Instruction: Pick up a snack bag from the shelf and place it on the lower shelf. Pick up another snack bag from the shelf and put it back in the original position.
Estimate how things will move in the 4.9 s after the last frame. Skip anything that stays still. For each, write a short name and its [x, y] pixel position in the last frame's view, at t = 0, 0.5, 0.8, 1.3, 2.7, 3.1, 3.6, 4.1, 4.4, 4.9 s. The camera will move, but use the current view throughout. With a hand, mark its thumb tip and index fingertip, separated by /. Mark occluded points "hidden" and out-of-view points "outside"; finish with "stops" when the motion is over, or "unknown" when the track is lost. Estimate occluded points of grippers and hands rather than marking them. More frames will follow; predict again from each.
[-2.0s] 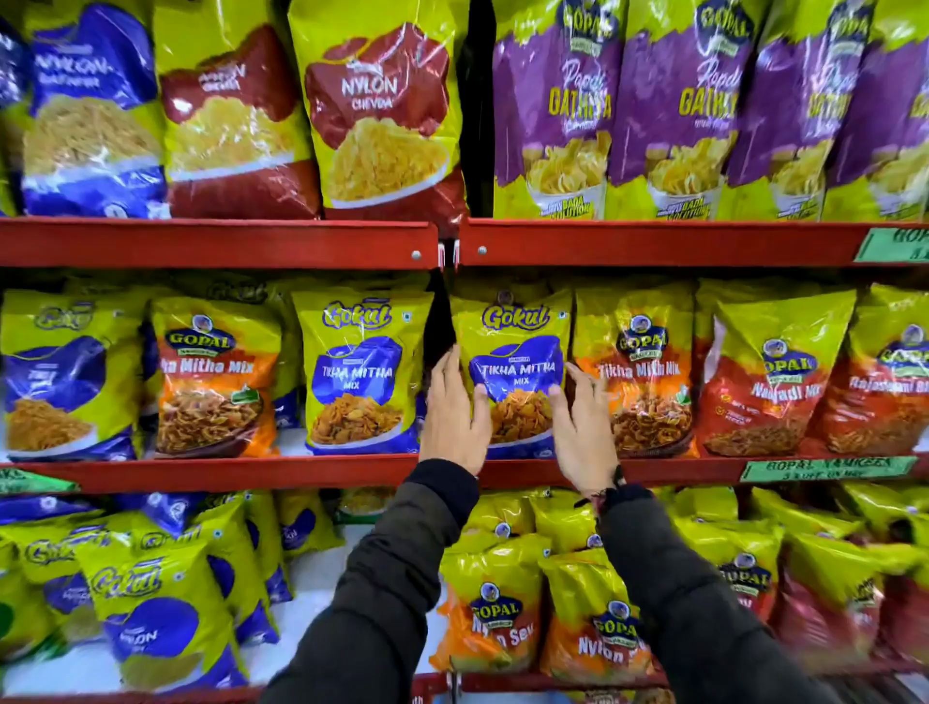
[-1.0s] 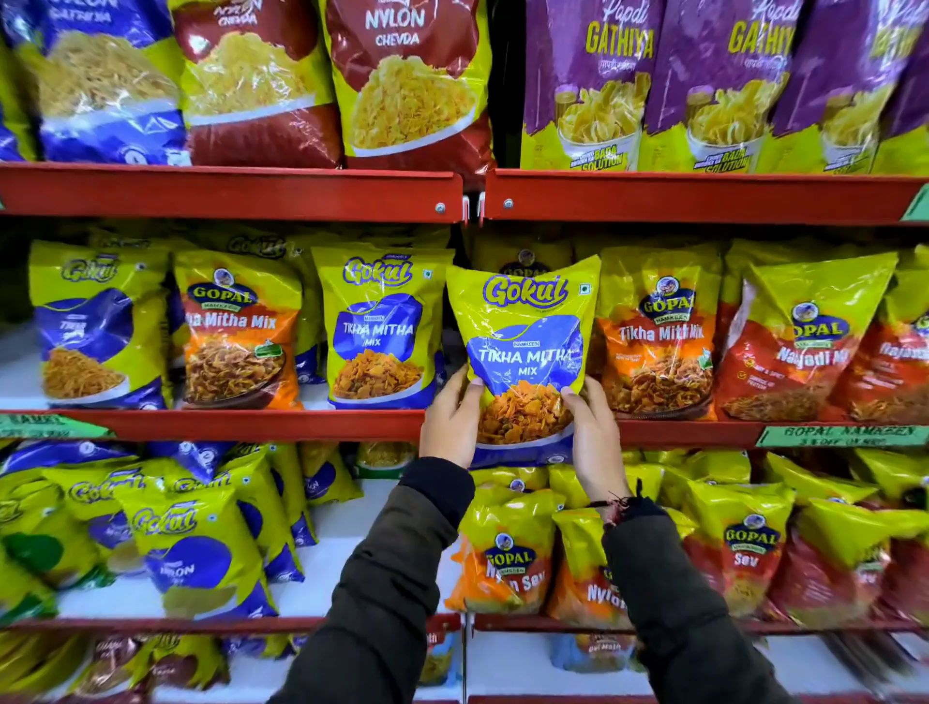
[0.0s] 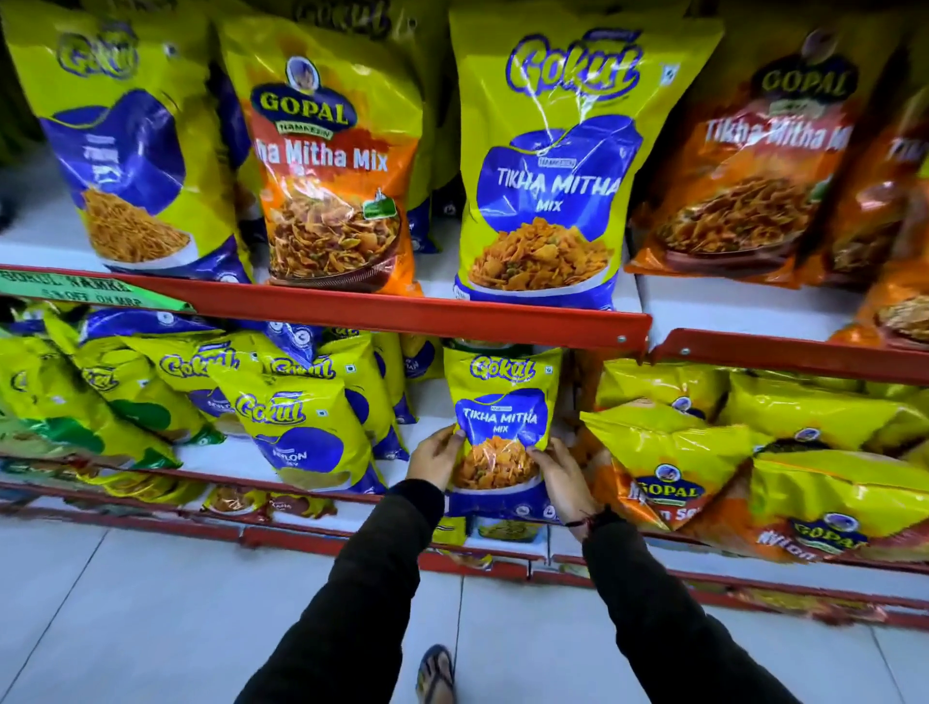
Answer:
yellow and orange Gopal Tikha Mitha Mix bag: [331, 160] [331, 160] [331, 160] [331, 160] [529, 309] [705, 443] [781, 508] [887, 396] [926, 220] [795, 210]
left hand: [461, 438]/[466, 436] [461, 433]/[450, 415] [444, 400]/[458, 384] [284, 174]/[300, 141] [400, 199]/[399, 207] [589, 320]/[582, 344] [671, 377]/[660, 399] [797, 265]/[773, 278] [823, 98]/[806, 124] [748, 109]/[733, 130]
right hand: [526, 450]/[531, 437] [522, 438]/[532, 428] [514, 404]/[516, 378] [390, 190]/[412, 149] [698, 218]/[687, 211] outside outside outside outside outside/[926, 140]

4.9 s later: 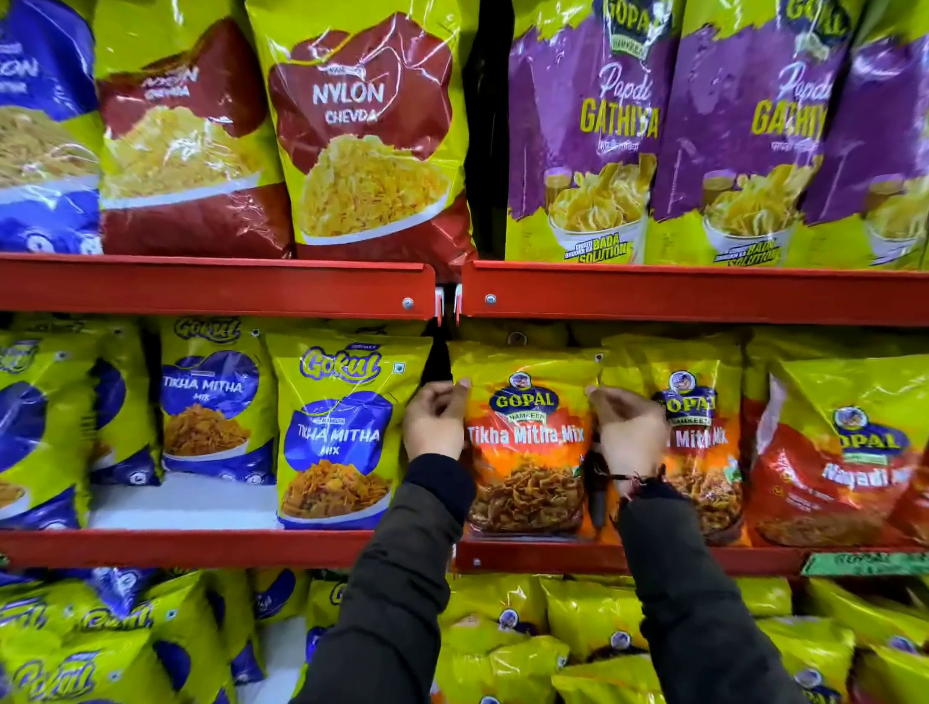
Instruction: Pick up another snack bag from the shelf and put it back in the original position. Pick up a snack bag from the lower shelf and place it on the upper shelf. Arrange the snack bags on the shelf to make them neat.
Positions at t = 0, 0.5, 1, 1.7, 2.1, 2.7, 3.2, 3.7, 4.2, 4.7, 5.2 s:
yellow and blue Gokul Tikha Mitha Mix bag: [327, 617] [327, 617] [327, 617] [347, 668] outside [131, 498] [181, 424] stops
left hand: [467, 381]/[462, 392] [455, 443]/[450, 424] [336, 618]/[349, 603] [308, 659]/[321, 664] outside outside/[45, 513] [104, 427]/[145, 424] [122, 378]/[132, 393] [115, 377]/[118, 380] [141, 425]/[142, 379] [357, 430]/[349, 376]
right hand: [591, 388]/[590, 392] [578, 454]/[583, 435] [413, 621]/[411, 602] [384, 677]/[387, 685] outside [176, 531]/[223, 490] [204, 444]/[243, 423] [244, 384]/[245, 389] [247, 377]/[272, 365] [180, 439]/[216, 388] [426, 419]/[460, 376]

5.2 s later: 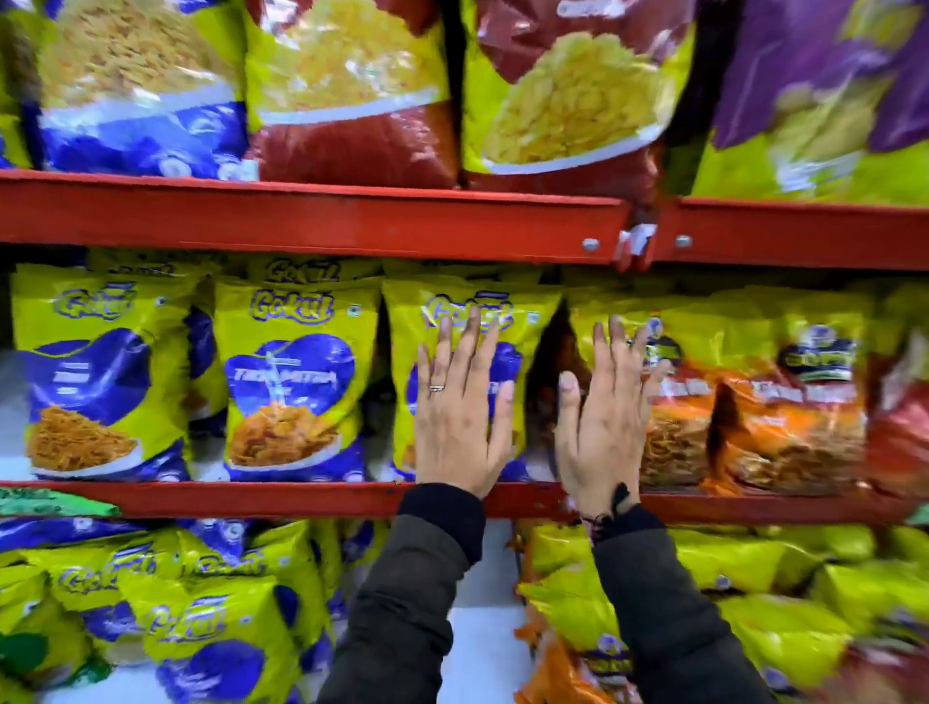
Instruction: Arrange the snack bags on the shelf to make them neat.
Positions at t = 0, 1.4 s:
left hand: [503, 382]/[489, 324] [583, 355]/[572, 349]
right hand: [573, 371]/[603, 326] [755, 359]/[747, 337]

